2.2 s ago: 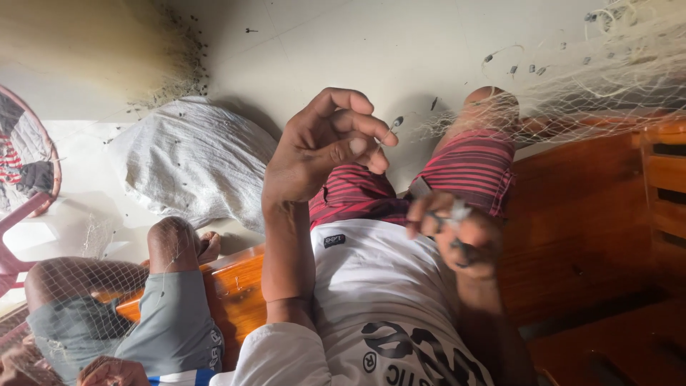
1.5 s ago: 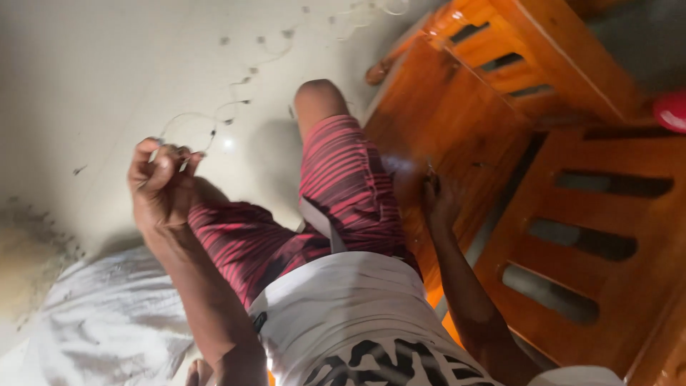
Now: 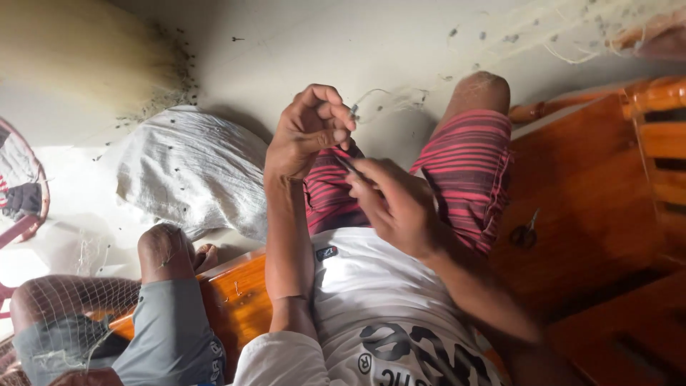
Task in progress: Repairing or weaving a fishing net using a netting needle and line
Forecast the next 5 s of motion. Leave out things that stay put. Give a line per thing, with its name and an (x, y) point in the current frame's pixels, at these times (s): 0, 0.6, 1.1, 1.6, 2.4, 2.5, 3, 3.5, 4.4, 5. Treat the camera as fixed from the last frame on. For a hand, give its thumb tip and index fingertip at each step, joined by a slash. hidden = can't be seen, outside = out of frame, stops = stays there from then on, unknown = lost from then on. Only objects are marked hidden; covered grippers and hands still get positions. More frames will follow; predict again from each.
slim dark netting needle: (349, 167) (336, 180) (199, 365) (373, 136) (392, 150) (389, 157) (396, 203) (413, 219) (475, 205) (497, 205)
pale fishing net with sinkers: (547, 48) (528, 59) (543, 63) (517, 60) (508, 58) (506, 58) (495, 58) (492, 67) (487, 68) (484, 69)
left hand: (342, 132)/(335, 98) (339, 136)/(339, 114) (345, 147)/(341, 126) (337, 144)/(342, 136) (339, 126)/(331, 97) (336, 122)/(327, 94) (335, 128)/(323, 94) (338, 138)/(323, 98) (334, 132)/(323, 97) (334, 128)/(321, 97)
right hand: (361, 187)/(361, 170) (338, 186)/(333, 177) (254, 333)/(208, 333) (373, 147)/(364, 133) (391, 160)/(382, 139) (392, 164)/(383, 149) (407, 170)/(401, 158) (415, 219)/(407, 200) (482, 211)/(474, 195) (501, 213)/(495, 197)

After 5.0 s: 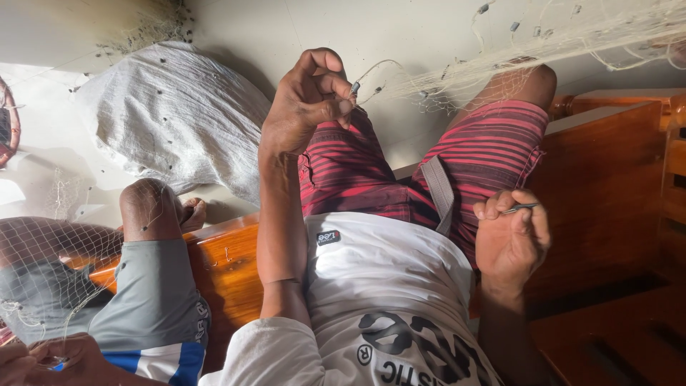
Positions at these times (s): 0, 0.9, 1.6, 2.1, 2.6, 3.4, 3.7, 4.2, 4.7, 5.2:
slim dark netting needle: (520, 207) (505, 198) (358, 112) (353, 118) (364, 116) (379, 159) (360, 133) (350, 135) (360, 156) (355, 181)
pale fishing net with sinkers: (536, 51) (531, 52) (536, 52) (551, 52) (554, 47) (541, 56) (536, 54) (519, 62) (525, 64) (536, 57)
left hand: (348, 106)/(337, 67) (345, 109)/(332, 66) (334, 118)/(317, 64) (348, 119)/(331, 65) (350, 119)/(333, 69) (343, 125)/(319, 79) (346, 128)/(320, 78) (343, 132)/(316, 80) (348, 124)/(318, 81) (351, 120)/(321, 81)
right hand: (523, 216)/(519, 198) (503, 208)/(497, 187) (360, 124)/(359, 109) (362, 123)/(367, 115) (339, 141)/(337, 121) (379, 156)/(373, 143) (362, 144)/(361, 129) (358, 140)/(359, 127) (359, 161)/(362, 147) (388, 257)/(390, 248)

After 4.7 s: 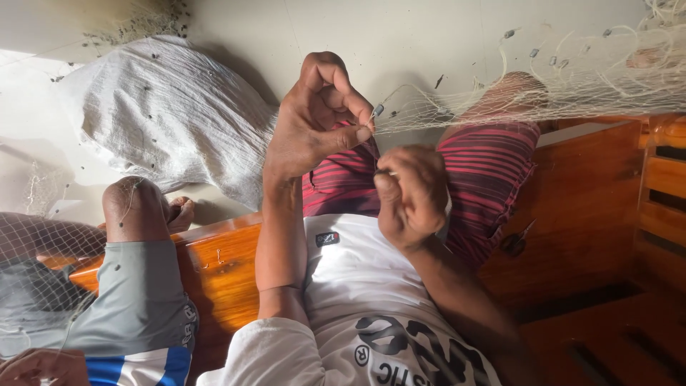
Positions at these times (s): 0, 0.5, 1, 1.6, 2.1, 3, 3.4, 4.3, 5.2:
slim dark netting needle: (378, 168) (368, 191) (360, 210) (353, 211) (385, 211) (432, 172) (461, 161) (461, 214) (329, 202)
pale fishing net with sinkers: (547, 94) (555, 87) (556, 90) (563, 96) (553, 78) (620, 47) (626, 29) (603, 66) (592, 65)
left hand: (366, 135)/(342, 91) (367, 130)/(343, 91) (364, 131)/(342, 92) (370, 128)/(344, 98) (351, 122)/(329, 90) (336, 60)/(354, 64) (344, 78)/(355, 91) (367, 124)/(361, 108) (364, 129)/(353, 114)
right hand: (376, 173)/(382, 160) (397, 269)/(402, 261) (359, 212)/(359, 199) (355, 208)/(350, 199) (374, 211)/(374, 195) (419, 168)/(409, 168) (454, 158)/(446, 158) (432, 215)/(424, 207) (323, 206)/(314, 175)

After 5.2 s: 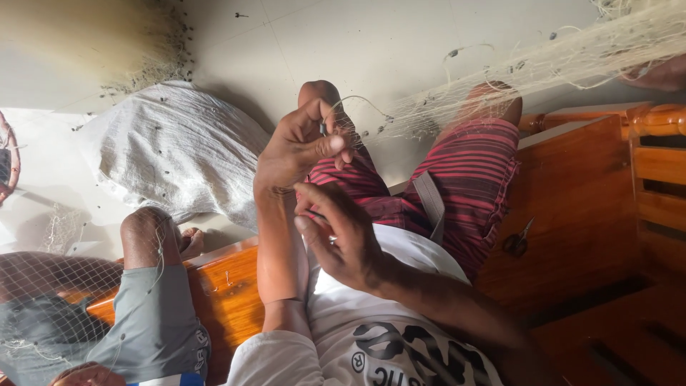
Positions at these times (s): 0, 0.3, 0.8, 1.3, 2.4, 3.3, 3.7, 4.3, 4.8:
slim dark netting needle: (311, 212) (383, 164) (336, 144) hidden (359, 191) (423, 215) (422, 223) (434, 224) (415, 212)
pale fishing net with sinkers: (536, 66) (514, 70) (475, 71) (477, 79) (487, 86) (476, 93) (472, 92) (471, 106) (475, 97)
left hand: (343, 145)/(332, 132) (332, 129)/(326, 126) (325, 124)/(319, 122) (336, 133)/(329, 131) (335, 146)/(333, 128) (340, 146)/(330, 131) (340, 150)/(327, 133) (338, 155)/(330, 137) (337, 156)/(327, 139)
right hand: (305, 217)/(295, 189) (375, 169)/(367, 154) (342, 145)/(341, 136) (315, 158)/(307, 146) (349, 192)/(347, 183) (402, 221)/(398, 213) (403, 231)/(396, 222) (417, 235)/(410, 227) (401, 217)/(396, 212)

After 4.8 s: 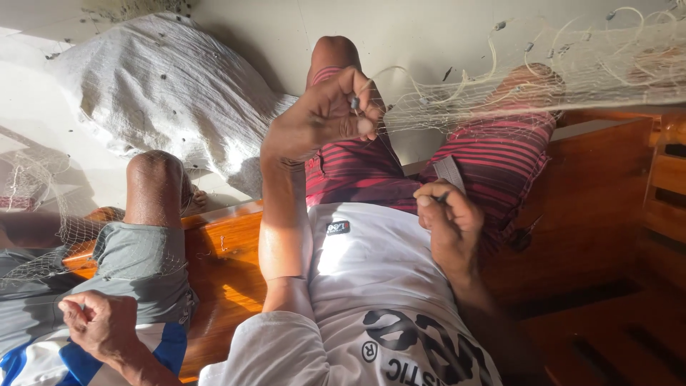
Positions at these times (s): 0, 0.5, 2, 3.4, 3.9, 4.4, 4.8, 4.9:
slim dark netting needle: (439, 200) (405, 229) (405, 105) (400, 124) (385, 146) (415, 172) (409, 125) (407, 133)
pale fishing net with sinkers: (547, 84) (560, 91) (584, 55) (589, 86) (599, 85) (587, 77) (580, 77) (577, 81)
left hand: (370, 129)/(364, 107) (377, 131)/(391, 86) (388, 91)/(386, 83) (391, 106)/(386, 94) (404, 109)/(401, 96) (397, 103)/(395, 93) stops
right hand: (423, 204)/(418, 198) (394, 229)/(393, 213) (416, 102)/(407, 100) (391, 124)/(370, 112) (375, 175)/(348, 173) (429, 166)/(420, 156) (413, 127)/(409, 119) (410, 132)/(408, 125)

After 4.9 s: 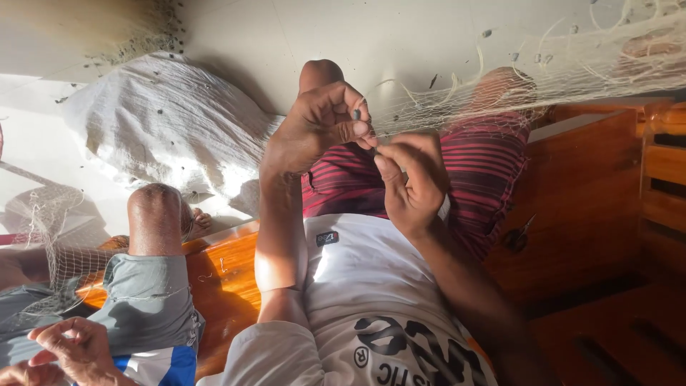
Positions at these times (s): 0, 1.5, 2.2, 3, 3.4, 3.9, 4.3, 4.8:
slim dark netting needle: (375, 152) (357, 227) (348, 230) (370, 224) (408, 196) (435, 164) (411, 157) (435, 174)
pale fishing net with sinkers: (536, 81) (540, 112) (545, 111) (548, 103) (548, 86) (561, 65) (568, 67) (601, 74)
left hand: (368, 125)/(363, 117) (369, 160)/(367, 144) (377, 156)/(373, 150) (381, 143)/(378, 139) (374, 135)/(375, 126) (368, 128)/(369, 114) (370, 138)/(370, 120) (378, 125)/(380, 123)
right hand: (378, 152)/(376, 145) (352, 226)/(348, 218) (348, 226)/(341, 223) (362, 219)/(356, 217) (395, 195)/(394, 191) (408, 152)/(415, 131) (385, 154)/(381, 149) (405, 151)/(408, 145)

